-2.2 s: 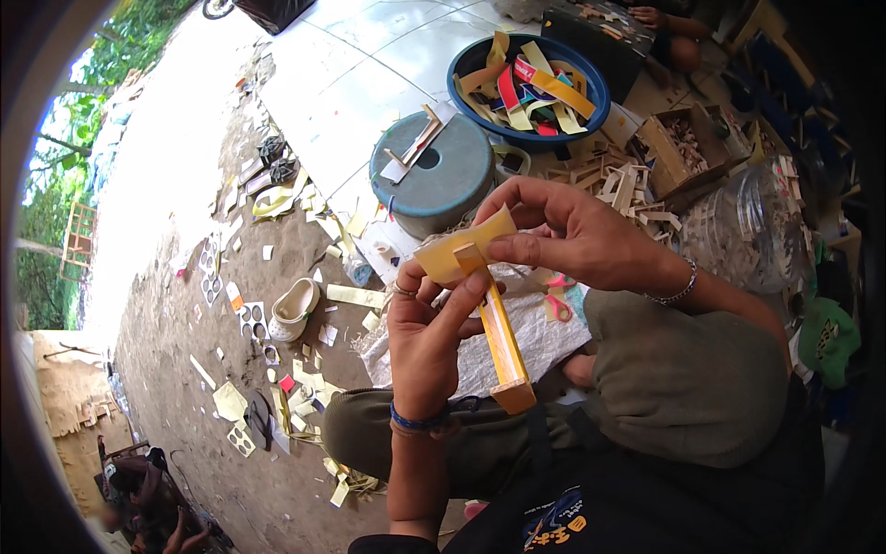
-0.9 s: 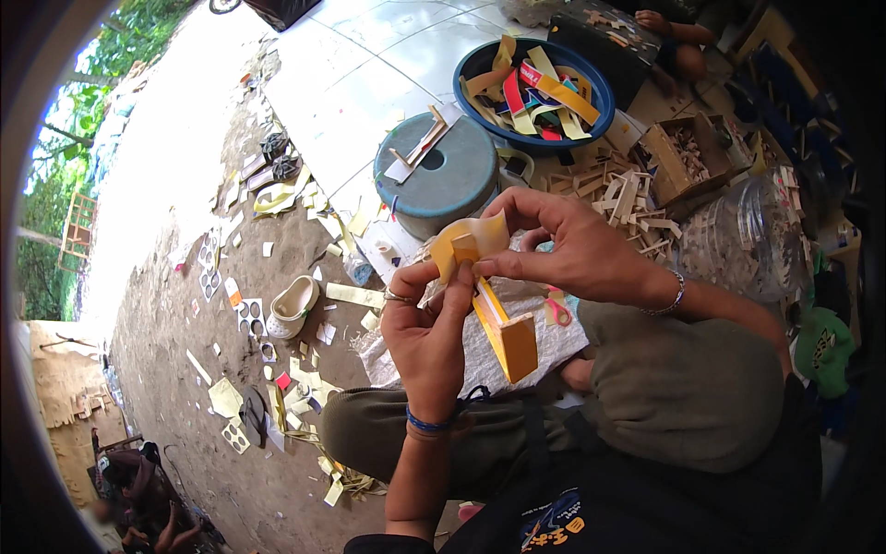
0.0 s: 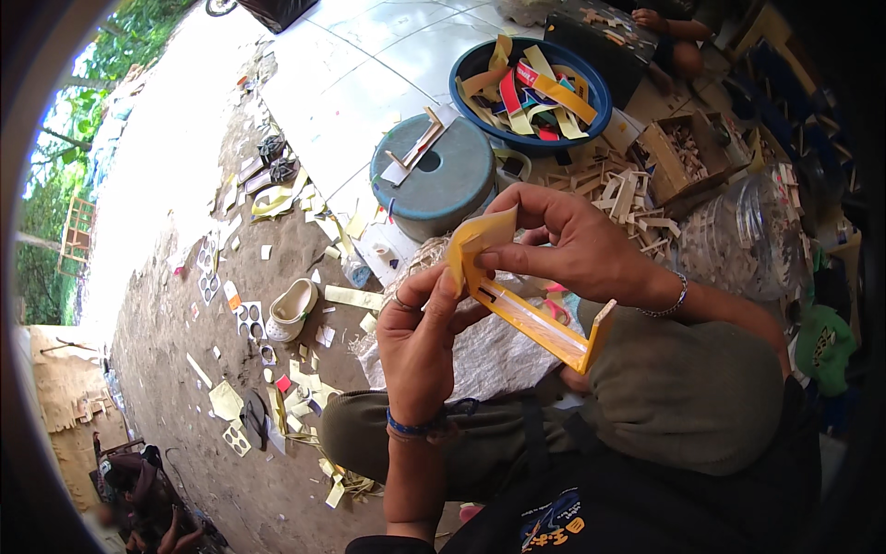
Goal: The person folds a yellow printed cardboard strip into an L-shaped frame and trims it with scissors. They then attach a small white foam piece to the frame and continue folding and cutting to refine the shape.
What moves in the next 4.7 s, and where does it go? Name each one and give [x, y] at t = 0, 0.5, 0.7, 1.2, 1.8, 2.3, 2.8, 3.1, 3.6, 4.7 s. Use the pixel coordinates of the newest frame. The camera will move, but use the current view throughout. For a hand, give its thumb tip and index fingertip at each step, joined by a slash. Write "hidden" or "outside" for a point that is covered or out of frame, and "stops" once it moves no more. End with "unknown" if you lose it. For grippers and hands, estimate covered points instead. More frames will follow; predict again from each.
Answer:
yellow printed cardboard frame: [530, 321] [474, 344] [446, 347] [472, 341] [425, 355] [400, 348] [408, 253] [441, 232] [466, 246] [459, 254]
small yellow and white sheet: [483, 235] [480, 247] [479, 246] [481, 249] [479, 246] [491, 244] [497, 245] [500, 241] [517, 257] [504, 261]
left hand: [441, 288]/[453, 264] [445, 279]/[444, 258] [445, 274]/[442, 252] [449, 277]/[443, 250] [444, 278]/[445, 254] [436, 288]/[456, 262] [384, 272]/[438, 241] [472, 277]/[424, 239] [489, 294]/[453, 265] [513, 325]/[467, 291]
right hand: [490, 261]/[482, 236] [490, 273]/[479, 239] [490, 280]/[479, 248] [490, 278]/[478, 243] [493, 270]/[475, 253] [493, 271]/[484, 255] [502, 270]/[476, 227] [510, 267]/[482, 226] [531, 293]/[493, 245] [530, 263]/[505, 253]

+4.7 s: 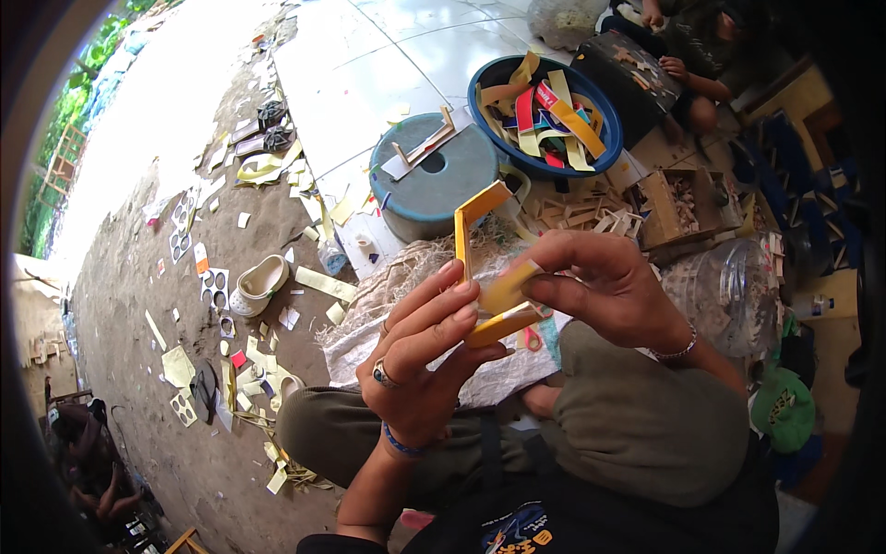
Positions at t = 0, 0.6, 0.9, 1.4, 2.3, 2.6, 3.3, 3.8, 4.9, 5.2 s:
yellow printed cardboard frame: [467, 270] [464, 264] [464, 263] [465, 264] [468, 265] [472, 268] [466, 271] [465, 266] [431, 262] [416, 289]
small yellow and white sheet: [509, 285] [519, 303] [520, 304] [522, 305] [524, 305] [528, 307] [530, 299] [528, 288] [506, 294] [507, 308]
right hand: [535, 293]/[513, 278] [540, 309]/[515, 297] [540, 311]/[514, 298] [543, 313]/[514, 302] [545, 313]/[515, 301] [550, 323]/[512, 303] [536, 326]/[516, 301] [535, 307]/[521, 291] [511, 296]/[487, 271] [512, 296]/[486, 238]

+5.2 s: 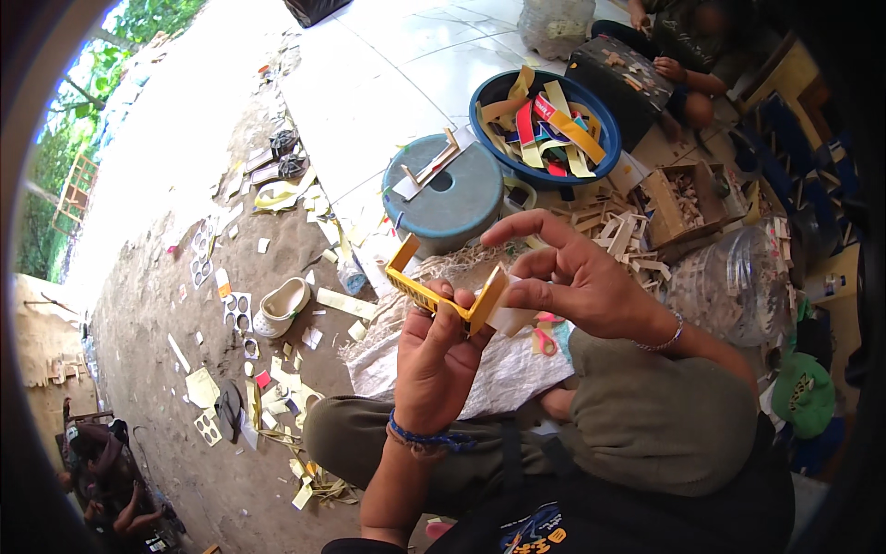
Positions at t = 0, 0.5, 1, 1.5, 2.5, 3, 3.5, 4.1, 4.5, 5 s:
yellow printed cardboard frame: [429, 296] [430, 294] [436, 294] [443, 295] [440, 298] [446, 288] [468, 278] [416, 264] [452, 272] [489, 275]
small yellow and white sheet: [511, 307] [512, 298] [521, 298] [520, 290] [509, 289] [504, 286] [497, 272] [491, 281] [502, 284] [527, 274]
left hand: [439, 311]/[440, 289] [421, 300]/[435, 281] [431, 296]/[446, 286] [451, 294]/[468, 285] [478, 325]/[461, 292] [463, 308]/[462, 272] [444, 295]/[471, 262] [416, 286]/[434, 257] [427, 283]/[447, 257] [451, 283]/[452, 259]
right hand: [514, 296]/[489, 246] [547, 312]/[503, 284] [535, 310]/[515, 287] [517, 293]/[507, 281] [509, 302]/[494, 292] [509, 293]/[493, 279] [508, 271]/[497, 257] [517, 299]/[499, 285] [525, 301]/[510, 290] [545, 293]/[534, 274]

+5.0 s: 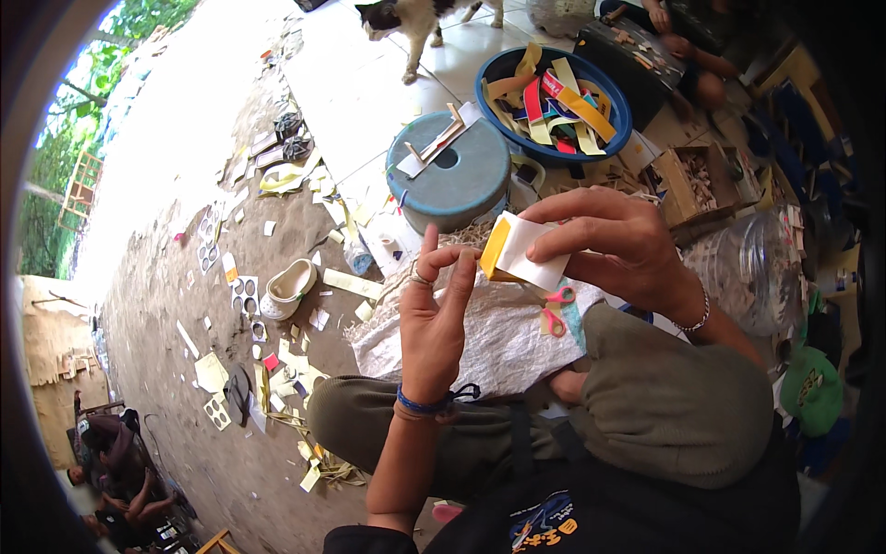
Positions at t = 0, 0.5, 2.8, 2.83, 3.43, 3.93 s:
yellow printed cardboard frame: [491, 252] [495, 254] [382, 410] [383, 405] [402, 390] [420, 372]
small yellow and white sheet: [532, 252] [535, 251] [488, 408] [485, 402] [516, 386] [521, 381]
left hand: [453, 261]/[455, 236] [508, 286]/[481, 242] [461, 439]/[423, 436] [460, 436]/[422, 431] [480, 426]/[430, 416] [481, 412]/[431, 399]
right hand: [551, 272]/[539, 252] [561, 267]/[547, 249] [484, 411]/[436, 341] [483, 406]/[438, 340] [508, 380]/[474, 337] [508, 376]/[503, 351]

